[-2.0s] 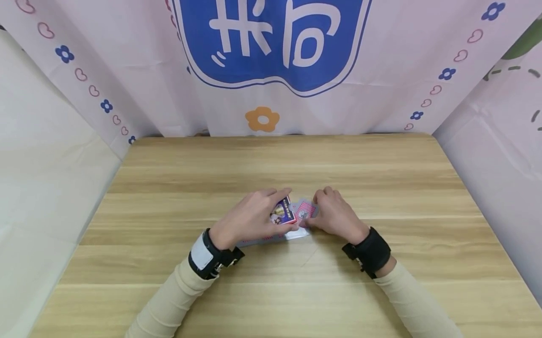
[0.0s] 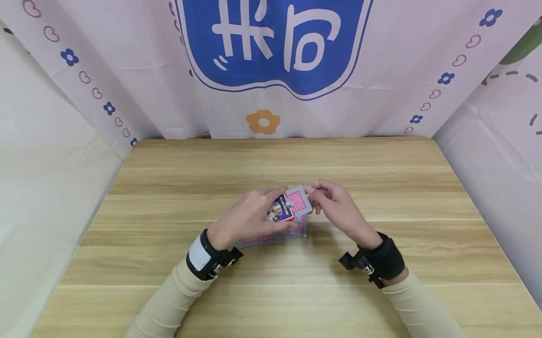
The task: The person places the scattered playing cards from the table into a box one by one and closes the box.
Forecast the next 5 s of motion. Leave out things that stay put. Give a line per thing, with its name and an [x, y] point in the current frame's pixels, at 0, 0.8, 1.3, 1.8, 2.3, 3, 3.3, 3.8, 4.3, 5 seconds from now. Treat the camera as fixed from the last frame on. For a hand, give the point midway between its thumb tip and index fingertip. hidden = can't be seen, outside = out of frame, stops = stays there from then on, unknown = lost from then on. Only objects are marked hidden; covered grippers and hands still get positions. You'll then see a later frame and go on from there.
pink-backed playing card: hidden hidden hidden [297, 217] [300, 223] [306, 197] [304, 196] [292, 203] [292, 209] hidden
right hand: [297, 195] [288, 208] [286, 209] [290, 212] [296, 215] [309, 185] [306, 186] [291, 198] [287, 209] [288, 208]

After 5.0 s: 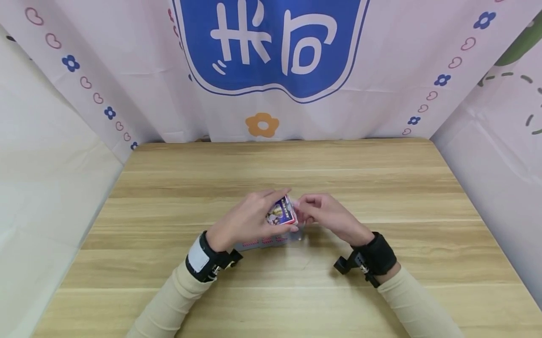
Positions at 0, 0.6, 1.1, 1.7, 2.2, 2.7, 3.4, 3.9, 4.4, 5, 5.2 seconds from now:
pink-backed playing card: hidden [296, 219] [296, 224] [306, 197] [299, 197] [292, 201] [290, 207] hidden hidden hidden hidden
right hand: [286, 210] [293, 220] [297, 222] [304, 198] [295, 196] [285, 205] [285, 206] [284, 208] [291, 209] [302, 225] [298, 216]

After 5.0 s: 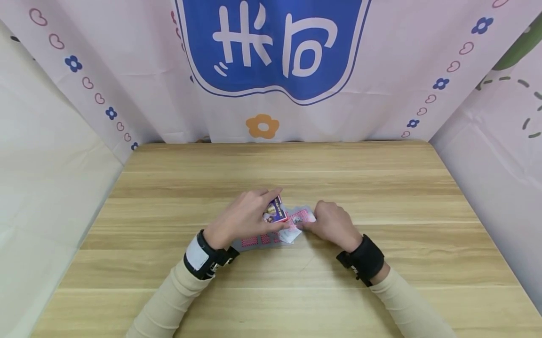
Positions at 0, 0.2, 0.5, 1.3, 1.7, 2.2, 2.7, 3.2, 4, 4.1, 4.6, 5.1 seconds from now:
purple playing card box: [274, 211] [274, 211] [273, 211] [277, 215] [277, 214] [278, 216] [277, 212] [270, 207] [246, 217] [247, 217] [250, 221] [253, 222]
pink-backed playing card: [300, 219] [299, 216] [306, 199] [295, 206] [292, 209] [291, 214] hidden hidden hidden hidden hidden hidden
pink-backed playing card: hidden hidden hidden hidden hidden hidden hidden [294, 224] [294, 223] [292, 224] [283, 211] [271, 214]
left hand: [278, 208] [278, 208] [278, 208] [283, 212] [281, 211] [284, 213] [283, 209] [275, 204] [251, 215] [251, 215] [255, 218] [259, 219]
right hand: [301, 226] [298, 217] [302, 198] [291, 207] [292, 207] [286, 212] [285, 212] [292, 217] [301, 227] [299, 221] [282, 202] [272, 212]

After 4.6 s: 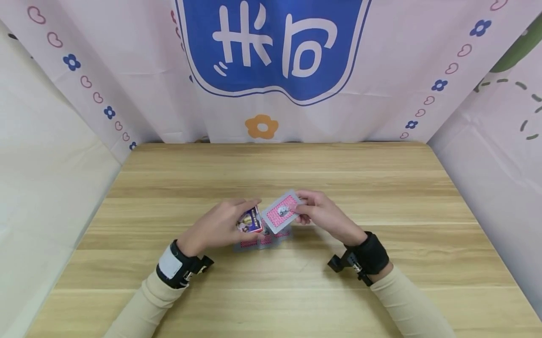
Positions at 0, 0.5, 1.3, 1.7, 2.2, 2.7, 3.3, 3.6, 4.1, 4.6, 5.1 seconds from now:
pink-backed playing card: [282, 211] [271, 214] [266, 220] [266, 222] hidden hidden hidden hidden hidden hidden hidden
pink-backed playing card: [281, 218] [281, 218] [281, 218] [281, 218] [281, 218] [284, 215] [283, 207] [276, 208] [265, 209] [263, 213] [264, 218]
right hand: [282, 202] [271, 213] [264, 218] [260, 221] [269, 212] [282, 215] [283, 203] [277, 199] [266, 206] [265, 210] [260, 215]

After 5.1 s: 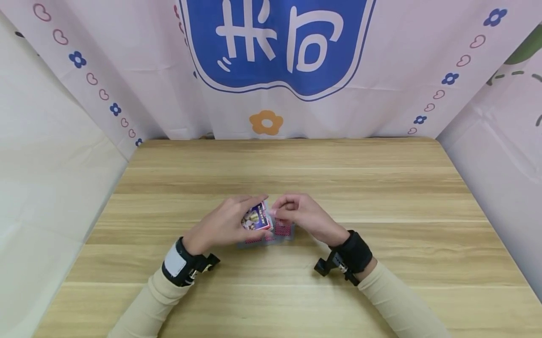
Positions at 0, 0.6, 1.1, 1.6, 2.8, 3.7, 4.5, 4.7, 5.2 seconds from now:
purple playing card box: [256, 218] [256, 218] [250, 216] [249, 216] [252, 216] [254, 220] [250, 215] [242, 209] [240, 209]
pink-backed playing card: [284, 227] [284, 227] [284, 222] [285, 214] [267, 209] [267, 216] hidden hidden hidden
pink-backed playing card: [270, 236] [270, 236] [270, 236] [270, 236] [270, 236] [270, 236] [270, 236] [270, 223] [269, 220]
left hand: [262, 215] [261, 215] [255, 213] [253, 213] [258, 214] [261, 216] [255, 213] [248, 209] [244, 208]
right hand: [264, 212] [268, 210] [280, 218] [283, 213] [268, 204] [263, 213] [265, 211] [266, 214] [278, 214]

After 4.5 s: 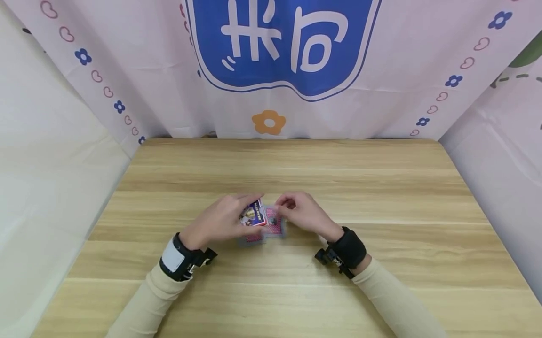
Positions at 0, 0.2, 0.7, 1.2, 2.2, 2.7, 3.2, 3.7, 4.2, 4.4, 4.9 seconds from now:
purple playing card box: [252, 214] [245, 208] [243, 208] [246, 213] [247, 211] [247, 213] [249, 214] [250, 213] [241, 207] stops
pink-backed playing card: [273, 222] [274, 221] [276, 219] [274, 201] [256, 204] [255, 208] [260, 212] hidden hidden hidden hidden
pink-backed playing card: [255, 235] [255, 235] [255, 235] [255, 235] [255, 235] [255, 235] [255, 235] [255, 235] [257, 229] [258, 228] [272, 216]
left hand: [257, 212] [250, 208] [247, 207] [252, 211] [253, 209] [253, 211] [257, 212] [255, 212] [245, 205] stops
right hand: [267, 210] [268, 213] [281, 213] [276, 191] [266, 200] [259, 208] [258, 212] [257, 212] [257, 225] [261, 228] [268, 222]

